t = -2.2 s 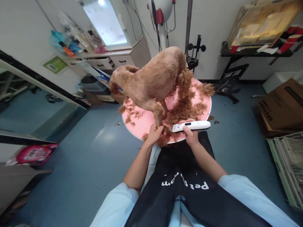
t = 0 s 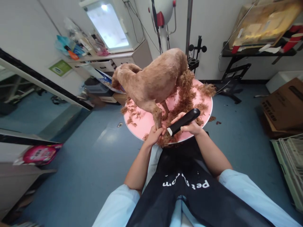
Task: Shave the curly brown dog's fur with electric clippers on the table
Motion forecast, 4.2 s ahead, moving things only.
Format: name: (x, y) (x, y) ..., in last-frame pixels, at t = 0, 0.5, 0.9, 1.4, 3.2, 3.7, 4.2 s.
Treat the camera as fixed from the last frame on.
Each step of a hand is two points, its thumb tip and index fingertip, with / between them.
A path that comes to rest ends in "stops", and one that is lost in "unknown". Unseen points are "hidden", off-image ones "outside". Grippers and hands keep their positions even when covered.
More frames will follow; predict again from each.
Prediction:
black and white electric clippers: (184, 122) (180, 122) (189, 128) (174, 126) outside (261, 98) (234, 65)
right hand: (180, 130)/(179, 120) (175, 129)/(175, 121) (178, 131)/(184, 125) (170, 132)/(171, 125) (251, 124)/(252, 117) unknown

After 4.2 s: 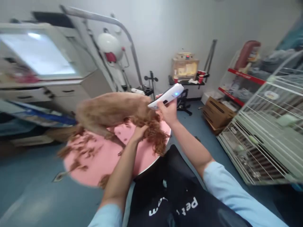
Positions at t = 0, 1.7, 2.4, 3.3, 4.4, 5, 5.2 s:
black and white electric clippers: (167, 97) (147, 127) (156, 115) (162, 124) (136, 153) (169, 115) (166, 117)
partly shaved brown dog: (114, 110) (102, 115) (101, 115) (100, 115) (97, 114) stops
left hand: (150, 123)/(148, 121) (142, 117)/(144, 117) (144, 113)/(146, 111) (144, 113)/(146, 112) (142, 113)/(149, 117) (141, 113)/(145, 113) (137, 112)/(143, 112)
right hand: (156, 101)/(161, 98) (142, 133)/(143, 123) (151, 127)/(151, 119) (156, 134)/(157, 123) (141, 145)/(134, 146) (164, 119)/(168, 112) (160, 121)/(162, 115)

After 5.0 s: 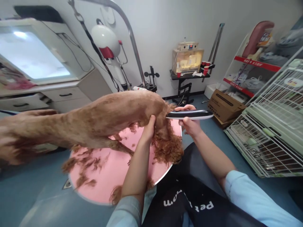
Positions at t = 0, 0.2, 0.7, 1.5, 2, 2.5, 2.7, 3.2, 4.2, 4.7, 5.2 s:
black and white electric clippers: (189, 115) (183, 116) (179, 111) (179, 117) (180, 125) (178, 141) (184, 136) (154, 132) (149, 127) (152, 129) (148, 126)
partly shaved brown dog: (104, 120) (103, 119) (110, 116) (108, 116) (107, 117) (105, 118) (99, 120) stops
left hand: (152, 114)/(155, 112) (147, 113)/(153, 112) (144, 113)/(152, 111) unknown
right hand: (184, 120)/(186, 110) (177, 122)/(177, 114) (175, 116)/(173, 111) (173, 124)/(173, 117) (172, 133)/(176, 130) (170, 146)/(174, 137) (171, 145)/(174, 136) (146, 134)/(147, 121) (144, 134)/(142, 123) (142, 137)/(136, 127) (144, 132)/(145, 124)

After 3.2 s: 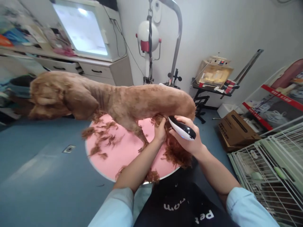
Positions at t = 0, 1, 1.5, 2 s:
black and white electric clippers: (182, 129) (176, 122) (179, 126) (176, 122)
right hand: (173, 128)/(178, 117) (169, 127)/(172, 117) (166, 130)/(165, 119) (170, 126)/(173, 119)

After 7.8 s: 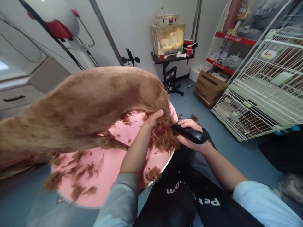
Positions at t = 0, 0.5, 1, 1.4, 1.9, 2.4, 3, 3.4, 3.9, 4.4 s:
black and white electric clippers: (188, 134) (170, 139) (162, 144) (175, 139) (184, 122) (186, 119) (185, 117) (187, 124) (186, 120) (164, 107)
partly shaved brown dog: (85, 110) (88, 108) (93, 109) (95, 107) (97, 111) (95, 112) (90, 111) (89, 109) (92, 112) (91, 114)
left hand: (161, 111)/(162, 109) (162, 110)/(163, 108) (159, 107)/(160, 105) (155, 108)/(158, 107) (165, 129)/(163, 129) (164, 126)/(160, 126) (163, 127)/(160, 126) (163, 126)/(158, 124) (162, 129)/(159, 128) unknown
right hand: (179, 138)/(181, 130) (168, 142)/(167, 133) (166, 145)/(163, 136) (172, 143)/(171, 134) (177, 126)/(179, 121) (181, 122)/(183, 117) (182, 121)/(182, 116) (182, 126)/(185, 122) (181, 121)/(180, 118) (163, 108)/(161, 104)

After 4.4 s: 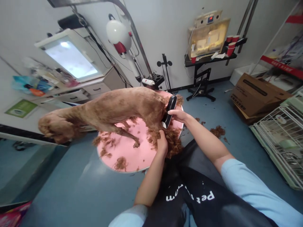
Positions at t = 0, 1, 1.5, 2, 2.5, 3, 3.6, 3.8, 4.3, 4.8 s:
black and white electric clippers: (169, 112) (165, 120) (167, 119) (182, 135) (189, 111) (170, 118) (172, 120) (171, 129) (172, 121) (174, 130)
partly shaved brown dog: (117, 107) (117, 109) (112, 118) (114, 111) (124, 103) (127, 103) (123, 102) (122, 102) (121, 104) (116, 107)
right hand: (166, 113)/(167, 109) (163, 120)/(163, 116) (164, 119)/(167, 118) (181, 134)/(180, 133) (186, 111)/(187, 109) (166, 120)/(170, 117) (163, 128)/(168, 118) (164, 136)/(169, 126) (163, 131)/(170, 122) (163, 137)/(172, 126)

